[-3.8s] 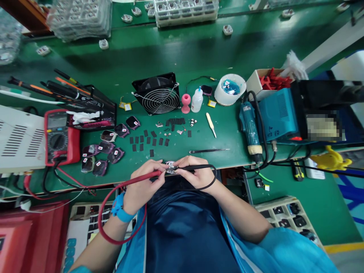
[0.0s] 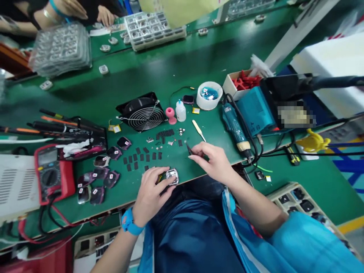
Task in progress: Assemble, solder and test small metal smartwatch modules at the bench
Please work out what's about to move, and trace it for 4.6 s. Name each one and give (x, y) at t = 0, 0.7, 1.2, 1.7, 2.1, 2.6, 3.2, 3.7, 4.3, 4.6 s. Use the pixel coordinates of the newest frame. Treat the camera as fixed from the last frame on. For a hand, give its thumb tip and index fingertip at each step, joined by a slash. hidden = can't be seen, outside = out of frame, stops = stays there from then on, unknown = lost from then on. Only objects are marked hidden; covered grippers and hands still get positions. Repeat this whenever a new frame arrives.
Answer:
black tweezers: (195, 153) (193, 180) (194, 183) (195, 195) (196, 189) (197, 196) (198, 190) (199, 194) (206, 147) (213, 155)
left hand: (171, 183)/(174, 179) (173, 185)/(174, 178) (172, 185)/(174, 176) (172, 185)/(174, 176) (171, 184)/(174, 175) (172, 185)/(174, 175) (172, 184)/(173, 175) (171, 185)/(167, 184) (158, 183)/(156, 176) (156, 179)/(156, 180)
right hand: (189, 156)/(190, 156) (178, 181)/(172, 183) (182, 181)/(175, 182) (182, 185)/(173, 184) (183, 183)/(176, 183) (182, 186)/(175, 185) (184, 184)/(176, 183) (183, 185)/(174, 185) (202, 156)/(213, 156) (172, 190)/(168, 183)

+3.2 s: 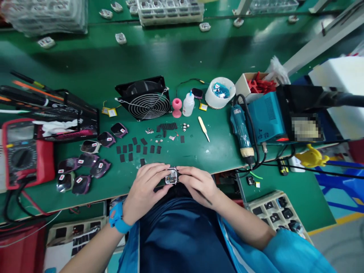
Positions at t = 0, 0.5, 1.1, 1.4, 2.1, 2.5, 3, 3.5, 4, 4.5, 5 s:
black tweezers: (197, 192) (198, 195) (209, 147) (215, 156) (215, 156) (215, 156) (215, 156) (214, 146) (199, 150) (157, 150) (174, 158)
small yellow battery: hidden hidden (151, 176) (150, 177) (170, 185) (168, 185) (169, 186) stops
small black foam pad: (143, 162) (143, 162) (143, 162) (143, 162) (143, 162) (143, 162) (143, 162) (143, 162) (143, 162) (143, 162) (155, 173)
left hand: (169, 181)/(172, 172) (168, 182)/(165, 182) (154, 178)/(153, 171) (152, 175)/(152, 175) (169, 188)/(168, 187) (163, 184)/(167, 179) (166, 187)/(171, 182) stops
right hand: (183, 183)/(176, 182) (182, 184)/(173, 183) (206, 156)/(216, 157) (170, 188)/(167, 180) (171, 188)/(168, 187) (171, 188)/(166, 188) (174, 189)/(167, 188) (213, 149)/(219, 155) (182, 158)/(186, 157) (138, 159)/(147, 156) (160, 166)/(165, 165)

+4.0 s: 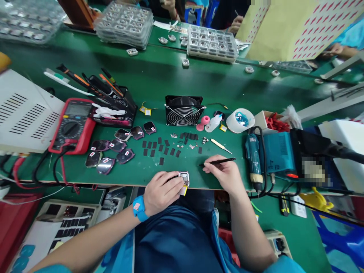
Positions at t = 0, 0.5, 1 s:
black tweezers: (218, 162) (183, 152) (198, 162)
small black foam pad: (162, 161) (162, 161) (173, 172)
right hand: (203, 164)/(205, 165) (168, 154)/(172, 154) (190, 164)/(189, 166)

